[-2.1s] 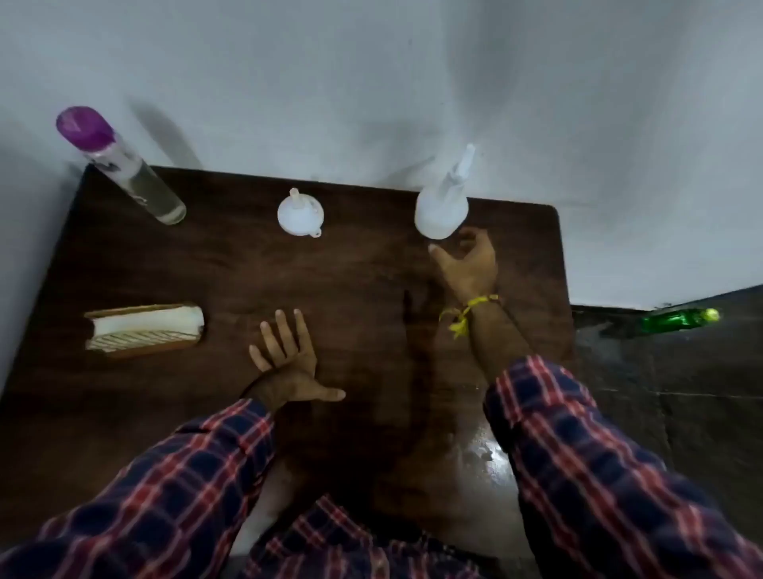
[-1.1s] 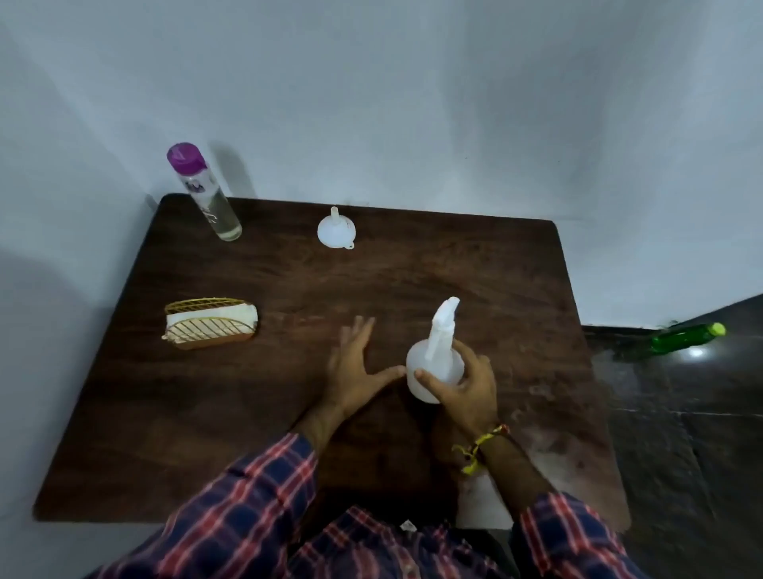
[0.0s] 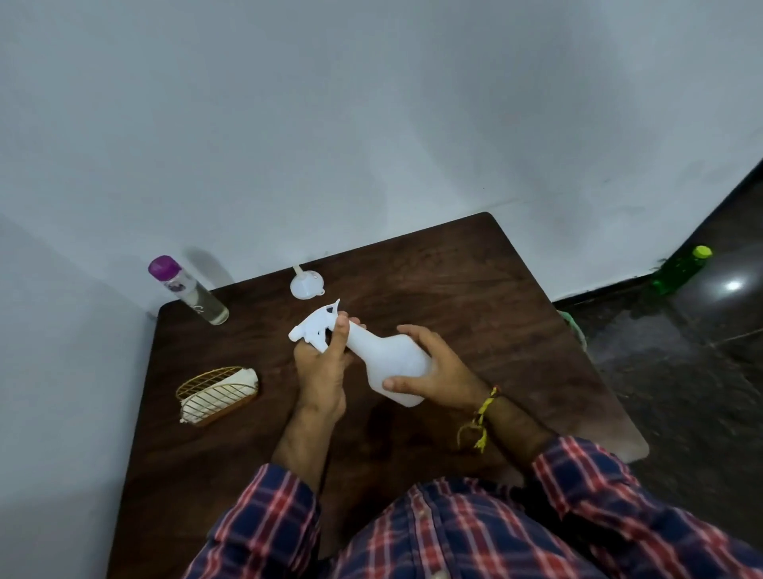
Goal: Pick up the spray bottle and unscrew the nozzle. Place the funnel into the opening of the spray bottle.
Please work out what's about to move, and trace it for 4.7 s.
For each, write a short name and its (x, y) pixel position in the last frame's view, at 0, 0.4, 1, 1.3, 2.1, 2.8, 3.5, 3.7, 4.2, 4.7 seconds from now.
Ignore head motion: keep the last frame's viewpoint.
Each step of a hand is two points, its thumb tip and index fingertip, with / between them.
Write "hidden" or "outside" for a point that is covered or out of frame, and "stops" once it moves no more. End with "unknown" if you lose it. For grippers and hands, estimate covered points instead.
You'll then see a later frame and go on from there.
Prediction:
white plastic spray bottle body: (396, 365) (382, 345) (371, 351) (374, 353) (380, 360) (446, 358) (491, 337) (492, 335) (399, 345) (342, 384)
white trigger spray nozzle with tube: (316, 326) (284, 321) (274, 325) (276, 324) (298, 311) (236, 273) (401, 301) (432, 297) stops
left hand: (348, 318)/(345, 318) (315, 309)/(315, 308) (303, 313)/(303, 312) (306, 312)/(302, 309) (330, 301)/(324, 298) (262, 257)/(251, 266) (414, 298)/(400, 307) (414, 309)/(390, 308) (325, 412)/(301, 400) (304, 457)/(274, 420)
right hand: (383, 384)/(397, 331) (390, 329)/(393, 320) (379, 345)/(394, 324) (371, 372)/(386, 322) (374, 402)/(383, 332) (439, 384)/(457, 330) (471, 369)/(509, 316) (472, 365)/(511, 315) (387, 381)/(413, 321) (337, 422)/(346, 364)

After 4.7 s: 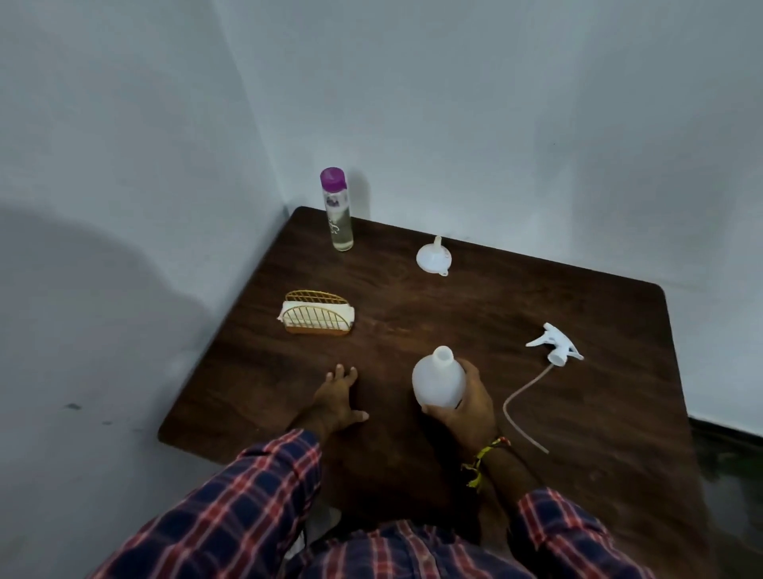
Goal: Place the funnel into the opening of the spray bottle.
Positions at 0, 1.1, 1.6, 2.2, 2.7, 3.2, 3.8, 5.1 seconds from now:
white plastic spray bottle body: (439, 378) (438, 388) (438, 388) (438, 388) (438, 388) (444, 394) (457, 396) (456, 380)
small white funnel: (434, 258) (434, 258) (427, 267) (416, 331) (458, 322) (482, 350) (462, 359) (470, 363)
left hand: (365, 416)/(351, 366) (405, 412)/(385, 339) (405, 412)/(385, 338) (398, 387)/(388, 325) (422, 365)/(427, 312) (451, 402)/(439, 364) (464, 397)/(448, 366) (315, 396)/(272, 338)
right hand: (419, 411)/(451, 362) (432, 274)/(447, 264) (431, 258)/(435, 256) (468, 300)/(438, 318) (459, 309)/(456, 309) (478, 347)/(475, 358) (464, 350)/(474, 345) (325, 264)/(351, 254)

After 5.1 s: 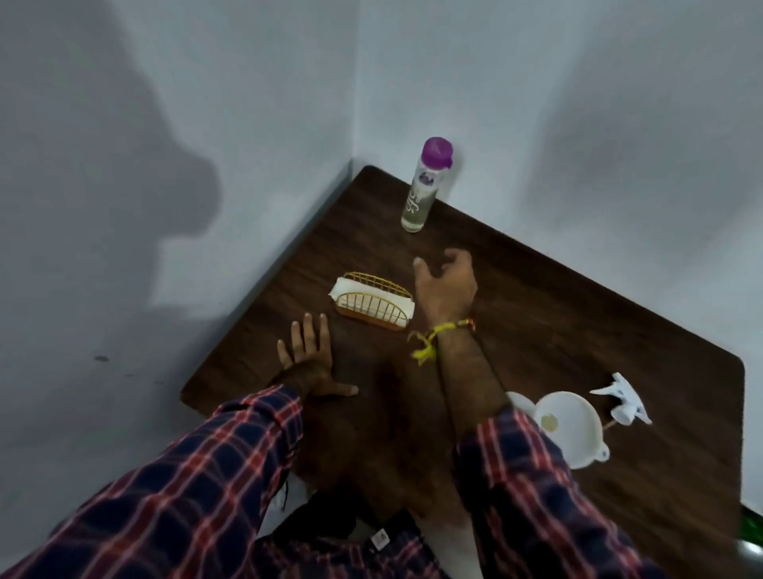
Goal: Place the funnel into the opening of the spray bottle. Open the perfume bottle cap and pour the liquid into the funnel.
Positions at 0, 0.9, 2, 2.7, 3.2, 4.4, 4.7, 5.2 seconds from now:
tall clear perfume bottle: (422, 196) (442, 191) (541, 577) (513, 544) (498, 532) (507, 492) (537, 505) (602, 533)
purple bottle cap: (436, 153) (469, 151) (610, 577) outside (536, 569) (557, 510) (459, 432) (450, 454)
left hand: (360, 395)/(321, 316) (360, 392)/(319, 318) outside/(621, 547) outside/(619, 552) outside/(567, 537) (586, 531)/(563, 482) (475, 455)/(464, 410) (448, 461)/(426, 380)
right hand: (415, 259)/(444, 252) (421, 177)/(458, 172) outside/(532, 518) (499, 561)/(525, 533) (473, 534)/(507, 502) (495, 518)/(521, 486) (521, 532)/(551, 499) (577, 541)/(632, 535)

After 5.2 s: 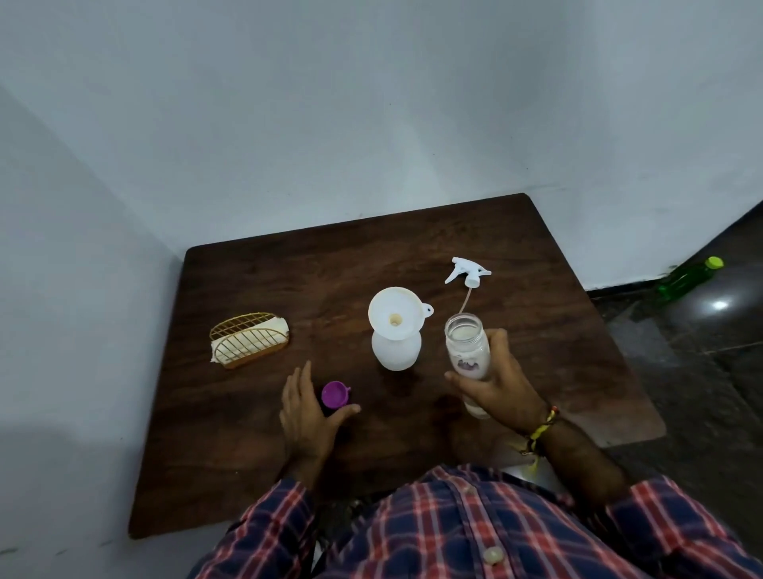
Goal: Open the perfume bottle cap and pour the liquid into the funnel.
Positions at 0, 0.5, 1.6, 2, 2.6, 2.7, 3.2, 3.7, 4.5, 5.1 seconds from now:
tall clear perfume bottle: (470, 361) (467, 323) (479, 319) (479, 317) (479, 313) stops
left hand: (361, 403)/(310, 362) (428, 333)/(384, 280) (427, 327)/(393, 282) (428, 329)/(394, 284) (426, 328)/(392, 284) (427, 327)/(393, 283) (427, 327)/(397, 285) (430, 327)/(394, 283) stops
right hand: (450, 377)/(474, 345) (450, 345)/(465, 310) (453, 339)/(455, 293) (457, 339)/(454, 292) (458, 336)/(452, 289) (459, 335)/(453, 289) (459, 332)/(452, 288) stops

